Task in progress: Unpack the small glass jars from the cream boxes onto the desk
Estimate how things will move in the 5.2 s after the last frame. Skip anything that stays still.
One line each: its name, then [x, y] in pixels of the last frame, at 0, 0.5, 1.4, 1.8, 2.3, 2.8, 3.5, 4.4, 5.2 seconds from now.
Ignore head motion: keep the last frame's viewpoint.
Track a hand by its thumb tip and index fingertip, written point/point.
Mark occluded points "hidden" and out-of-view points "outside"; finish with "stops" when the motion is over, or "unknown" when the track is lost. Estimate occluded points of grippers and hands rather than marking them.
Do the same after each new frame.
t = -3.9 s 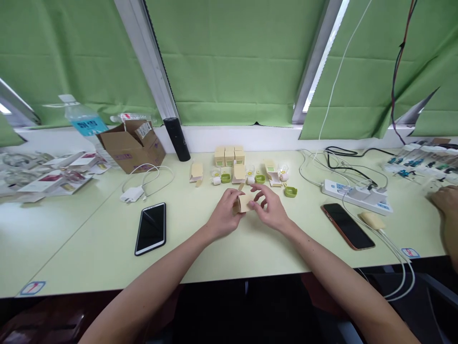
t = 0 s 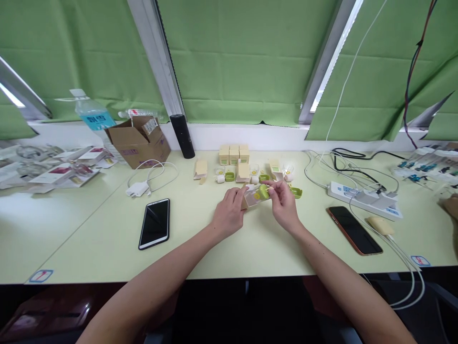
cream cardboard box: [248, 199] [243, 202] [244, 207] stops
small clear glass jar: [257, 196] [270, 200] [264, 211] stops
green plastic jar collar: [263, 193] [271, 195] [265, 206] stops
white round jar insert: [220, 179] [220, 179] [220, 179] [220, 179] [220, 178] [213, 179] stops
left hand: [241, 209]/[248, 188] [242, 213]/[240, 185] [240, 199]/[239, 184] [215, 179]/[215, 172] [220, 182]/[218, 178] [211, 182]/[211, 176] [213, 173]/[216, 164] [225, 175]/[224, 175] [226, 173]/[224, 178]
right hand: [270, 188]/[270, 192] [274, 189]/[275, 192] [266, 200]/[265, 201] [273, 187]/[273, 192] [269, 192]/[269, 196] stops

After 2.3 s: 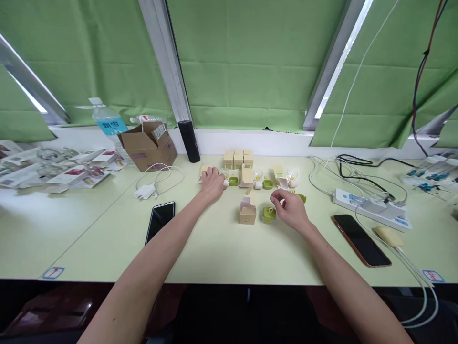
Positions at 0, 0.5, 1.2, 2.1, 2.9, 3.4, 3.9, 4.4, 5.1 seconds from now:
left hand: [224, 186]/[223, 182] [216, 186]/[215, 180] [218, 177]/[221, 169] [229, 180]/[229, 179] [231, 178]/[228, 183] [232, 179]/[229, 182] [227, 174]/[228, 173] [226, 180]/[229, 180] [225, 177]/[227, 178]

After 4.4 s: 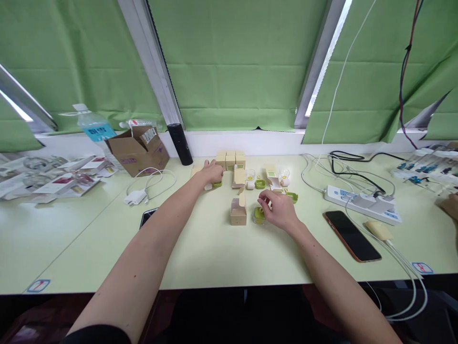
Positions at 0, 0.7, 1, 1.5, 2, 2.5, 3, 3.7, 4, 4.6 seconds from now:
cream cardboard box: [238, 214] [238, 214] [238, 214] [238, 214] [238, 214] [238, 214] [238, 214] [244, 187] stops
left hand: [219, 181]/[222, 181] [218, 179]/[220, 180] [215, 176]/[218, 174] [221, 177]/[221, 175] [220, 176]/[220, 174] [221, 167]/[221, 172] [230, 216]/[239, 191] [239, 190]/[242, 193] [240, 195]/[237, 184] [234, 195]/[229, 183]
right hand: [262, 201]/[260, 202] [261, 200]/[260, 202] [261, 200]/[261, 202] [261, 200]/[261, 201] [261, 200]/[260, 201] [268, 196]/[265, 197] [258, 204]/[256, 202] [248, 195]/[248, 180] [254, 182]/[249, 185] [250, 193]/[246, 189]

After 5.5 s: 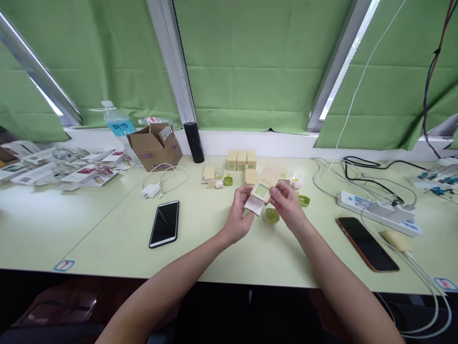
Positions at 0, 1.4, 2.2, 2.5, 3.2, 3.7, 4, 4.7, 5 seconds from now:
cream cardboard box: [263, 189] [253, 199] [203, 203] [208, 202] stops
small clear glass jar: [271, 219] [271, 219] [271, 219] [271, 219] [265, 219] [259, 213] [257, 210] [222, 194] [220, 195]
green plastic jar collar: [272, 214] [272, 214] [272, 214] [272, 214] [266, 215] [265, 206] [277, 198] [275, 197] [273, 199]
left hand: [260, 211]/[251, 192] [247, 201]/[245, 203] [192, 194]/[184, 192] [228, 206]/[228, 204] [269, 230]/[267, 215] [264, 222]/[259, 213] [259, 221]/[259, 207] [221, 197]/[222, 191] [219, 197]/[219, 192]
right hand: [269, 188]/[265, 186] [257, 197]/[257, 195] [273, 187]/[271, 184] [275, 188]/[272, 188] [268, 213]/[269, 215] [268, 203]/[270, 206] [279, 189]/[281, 195] [278, 190]/[280, 196] [277, 191]/[278, 196]

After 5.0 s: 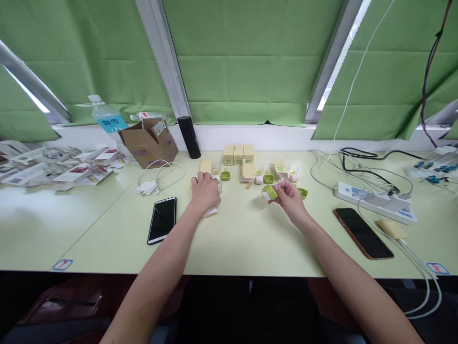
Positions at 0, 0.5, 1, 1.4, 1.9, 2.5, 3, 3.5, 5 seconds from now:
cream cardboard box: [207, 205] [207, 205] [203, 202] [200, 202] [200, 198] stops
green plastic jar collar: [270, 192] [271, 192] [271, 193] [270, 194] [268, 198] [253, 200] stops
white round jar insert: [266, 195] [266, 195] [266, 195] [265, 197] [262, 200] [252, 198] [258, 198] [258, 200] [262, 195]
left hand: [216, 193]/[217, 187] [218, 196]/[222, 187] [202, 201]/[209, 188] [205, 198]/[213, 186] [266, 211]/[263, 191] [258, 204]/[252, 192] [257, 199]/[257, 190] [251, 201]/[256, 205] [257, 207]/[258, 196]
right hand: [274, 184]/[276, 190] [274, 184]/[276, 191] [273, 184]/[275, 191] [272, 185]/[274, 191] [267, 190]/[266, 196] [258, 209]/[250, 195] [259, 201]/[254, 193] [259, 204]/[254, 199] [261, 198]/[258, 191]

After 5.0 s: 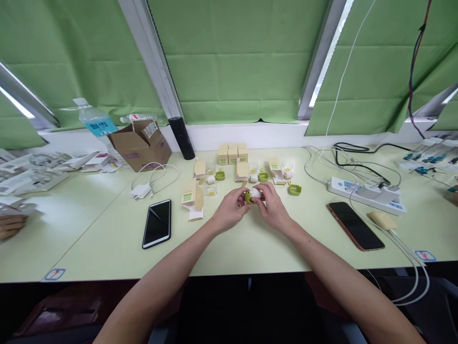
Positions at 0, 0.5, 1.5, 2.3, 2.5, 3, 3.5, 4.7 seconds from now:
green plastic jar collar: [248, 197] [209, 166] [217, 171] [248, 190] [246, 193] [246, 194] [245, 193] [201, 169]
white round jar insert: [255, 193] [230, 203] [217, 204] [208, 203] stops
left hand: [252, 206]/[253, 194] [215, 172]/[206, 162] [221, 178]/[215, 166] [244, 189]/[244, 186] [243, 187]/[241, 200] [243, 188]/[243, 199] [241, 185]/[247, 191] [200, 169]/[200, 164]
right hand: [255, 196]/[253, 190] [229, 209]/[225, 199] [215, 203]/[216, 195] [250, 197]/[245, 183] [249, 199]/[244, 185] [248, 200]/[241, 187] [248, 198]/[243, 186] [240, 197]/[239, 200]

